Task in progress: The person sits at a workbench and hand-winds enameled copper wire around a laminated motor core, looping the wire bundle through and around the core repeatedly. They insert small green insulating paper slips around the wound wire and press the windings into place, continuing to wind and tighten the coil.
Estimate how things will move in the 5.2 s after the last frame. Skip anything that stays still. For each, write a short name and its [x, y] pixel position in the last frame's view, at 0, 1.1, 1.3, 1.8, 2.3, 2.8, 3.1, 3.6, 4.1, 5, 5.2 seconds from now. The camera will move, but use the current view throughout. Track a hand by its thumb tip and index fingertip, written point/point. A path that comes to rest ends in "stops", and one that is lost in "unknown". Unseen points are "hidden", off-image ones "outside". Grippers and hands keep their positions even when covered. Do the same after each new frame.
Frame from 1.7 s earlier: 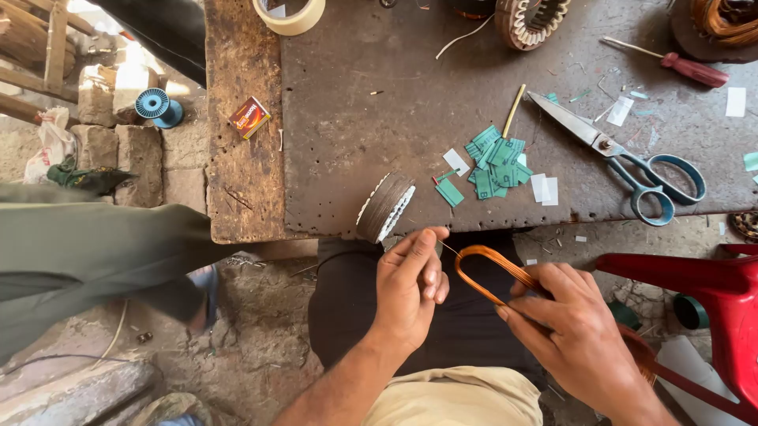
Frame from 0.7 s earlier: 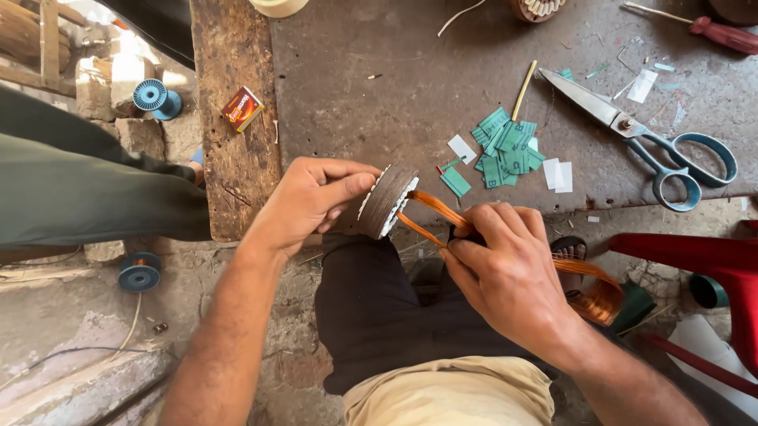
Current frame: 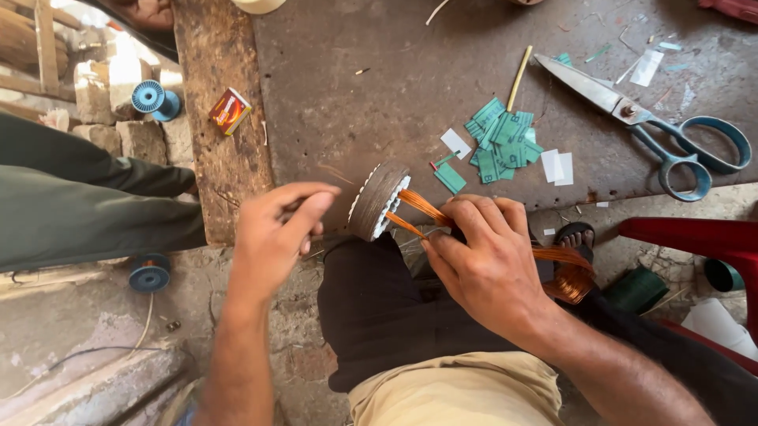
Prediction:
laminated motor core: [379, 202] [382, 203] [384, 203] [379, 209] [377, 216] [374, 219] [374, 216] [371, 212] [375, 207] [384, 206] [384, 206]
copper wire coil: [471, 233] [429, 212] [427, 211] [420, 214] [416, 217] [408, 214] [407, 214] [410, 229] [417, 229] stops
green insulating paper slip: [449, 178] [449, 178] [449, 178] [449, 178] [449, 178] [449, 178] [449, 178] [449, 178] [461, 187] [441, 293] [440, 301]
left hand: [324, 198]/[334, 191] [363, 200]/[366, 205] [364, 201]/[369, 202] [364, 197]/[371, 199] [358, 208]/[366, 203] [357, 200]/[356, 200] [355, 198]/[358, 198] [353, 199]/[351, 196] [343, 205]/[328, 173] [427, 306]/[427, 283] [429, 314]/[424, 286]
right hand: [427, 249]/[438, 240] [402, 235]/[409, 213] [404, 230]/[407, 215] [400, 232]/[403, 218] [400, 233]/[404, 221] [397, 230]/[398, 217] [395, 233]/[395, 220] [424, 220]/[423, 213] [469, 213]/[467, 194] [444, 312]/[447, 279] [442, 316]/[445, 282]

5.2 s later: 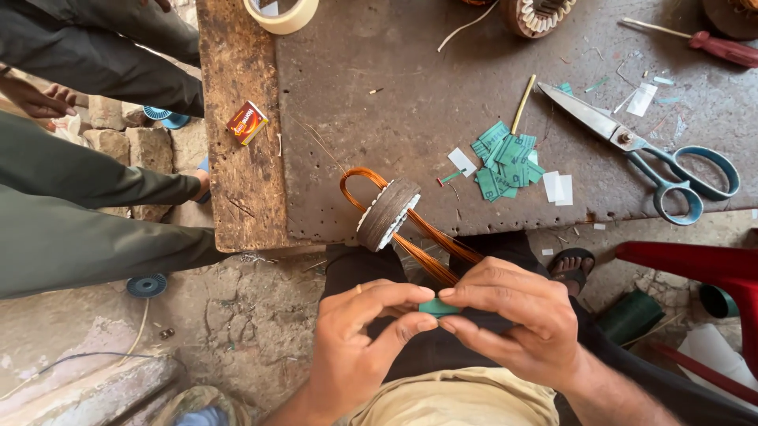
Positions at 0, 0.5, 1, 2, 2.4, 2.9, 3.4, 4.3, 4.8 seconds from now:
laminated motor core: [388, 215] [388, 215] [396, 199] [399, 198] [400, 200] [398, 206] [391, 211] [383, 223] [385, 221]
copper wire coil: [424, 243] [424, 243] [421, 218] [424, 214] [430, 219] [425, 230] [418, 231] [421, 247] [421, 247]
green insulating paper slip: [439, 308] [441, 292] [407, 237] hidden hidden hidden hidden hidden hidden
left hand: [428, 320]/[425, 293] [419, 299]/[406, 283] [400, 210]/[393, 176] [400, 211]/[389, 176] [403, 213]/[391, 176] [405, 214]/[394, 175] [373, 192]/[378, 173] [370, 201]/[377, 191] [369, 197]/[377, 189]
right hand: [441, 323]/[445, 289] [445, 305]/[445, 286] [414, 247]/[416, 229] [404, 241]/[404, 225] [418, 252]/[403, 228] [437, 241]/[438, 215] [430, 225]/[435, 212] [418, 232]/[414, 213] [409, 238]/[410, 221]

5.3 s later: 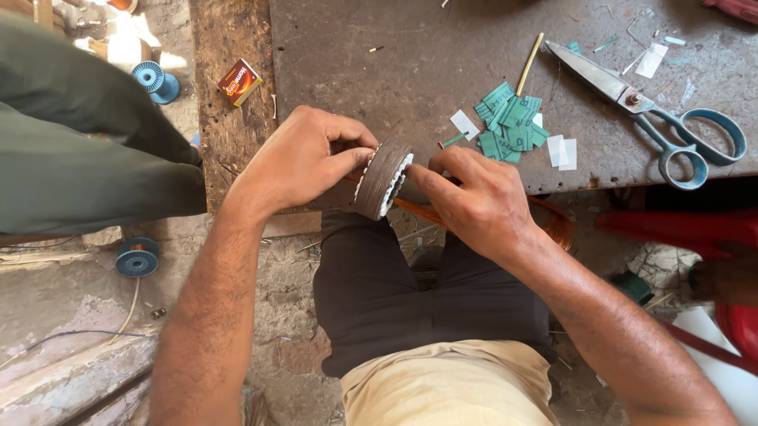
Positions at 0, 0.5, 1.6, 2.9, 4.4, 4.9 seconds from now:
laminated motor core: [383, 181] [387, 174] [384, 161] [390, 149] [386, 158] [388, 151]
left hand: [367, 152]/[376, 150] [370, 147]/[379, 145] [370, 137]/[379, 125] [365, 125]/[371, 125] [361, 133]/[368, 132] [362, 127]/[363, 128]
right hand: [428, 184]/[413, 168] [429, 171]/[419, 158] [422, 159]/[422, 150] [423, 152]/[428, 140] [417, 156]/[422, 140] [419, 150]/[424, 138]

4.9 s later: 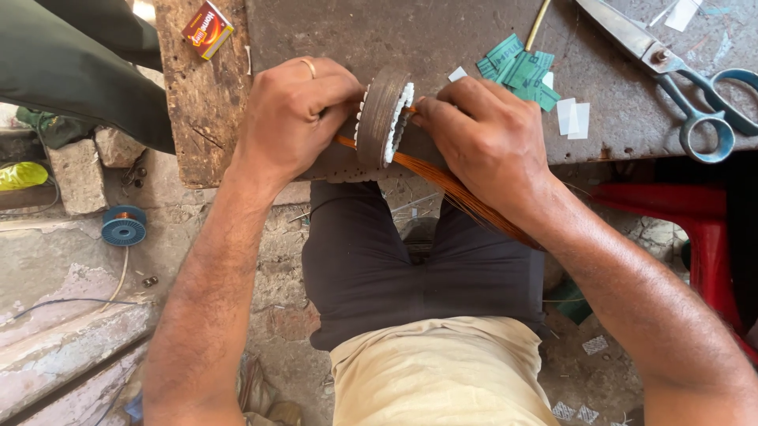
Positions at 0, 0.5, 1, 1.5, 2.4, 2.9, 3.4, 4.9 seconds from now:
green insulating paper slip: hidden hidden hidden hidden [469, 104] [423, 173] [422, 170] [433, 126]
left hand: [356, 94]/[358, 94] [352, 91]/[361, 84] [352, 95]/[360, 87] [351, 96]/[362, 85] [351, 99]/[346, 63] [417, 179]/[414, 138] [411, 192]/[410, 152] [423, 68]/[424, 73]
right hand: [419, 120]/[425, 107] [417, 122]/[425, 111] [421, 117]/[423, 111] [430, 133]/[422, 117] [482, 113]/[483, 97] [446, 178]/[445, 158] [431, 184]/[437, 153] [437, 137]/[443, 124]

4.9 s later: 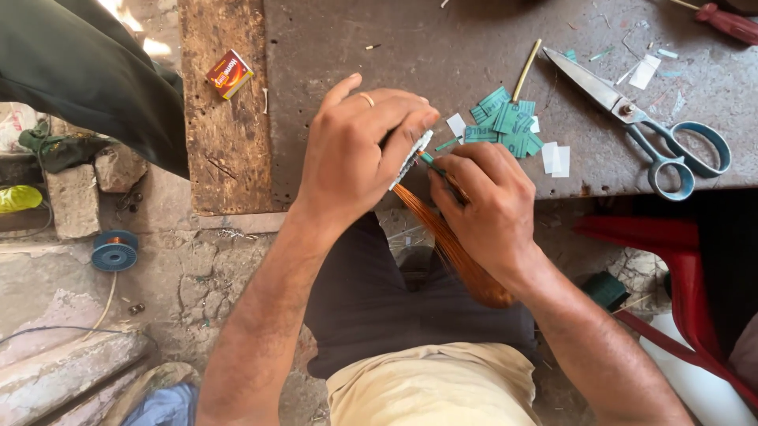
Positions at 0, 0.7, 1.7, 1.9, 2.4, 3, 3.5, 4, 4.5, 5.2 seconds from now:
laminated motor core: [403, 155] [407, 146] [420, 149] [422, 150] [400, 157] [386, 170] [385, 168] [381, 167] [379, 165] [381, 160]
copper wire coil: [432, 219] [432, 219] [446, 220] [448, 220] [446, 220] [452, 218] [449, 221] [479, 229] stops
left hand: [425, 114]/[425, 117] [430, 104]/[430, 105] [435, 104]/[430, 104] [432, 109]/[428, 109] [355, 126]/[362, 108] [355, 124]/[357, 112] [353, 124]/[356, 112] [359, 138]/[369, 119] [360, 135]/[372, 120] [363, 136]/[365, 124]
right hand: [435, 172]/[440, 162] [425, 164]/[432, 150] [442, 192]/[424, 149] [436, 192]/[421, 151] [427, 198]/[420, 155] [536, 257]/[551, 229] [509, 265]/[502, 259] [605, 287]/[591, 288] [575, 290]/[567, 280] [577, 284]/[581, 267]

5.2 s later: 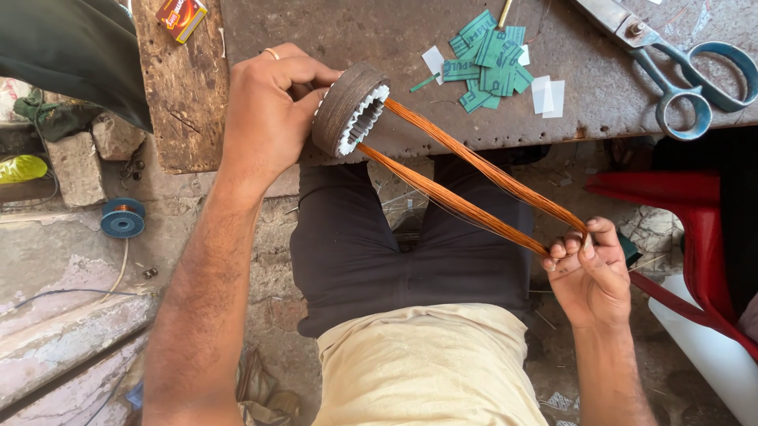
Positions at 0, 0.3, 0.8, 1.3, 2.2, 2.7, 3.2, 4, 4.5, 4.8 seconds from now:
copper wire coil: [456, 179] [452, 180] [452, 181] [454, 188] [511, 219] [525, 205] [552, 188] [545, 184] [532, 212] [510, 193]
left hand: [339, 89]/[340, 75] [342, 83]/[339, 72] [334, 93]/[337, 82] [331, 94]/[345, 72] [647, 191]/[599, 197] [686, 225]/[634, 214] [745, 120]/[694, 128] outside/[699, 120] outside/[659, 94] [722, 47]/[668, 39]
right hand: [588, 247]/[592, 229] [580, 254]/[586, 246] [574, 250]/[582, 244] [585, 243]/[593, 236] [661, 270]/[670, 266] [712, 260]/[716, 255] [535, 276]/[497, 217] [523, 241]/[494, 197] [615, 265]/[560, 215] [554, 227]/[525, 190]

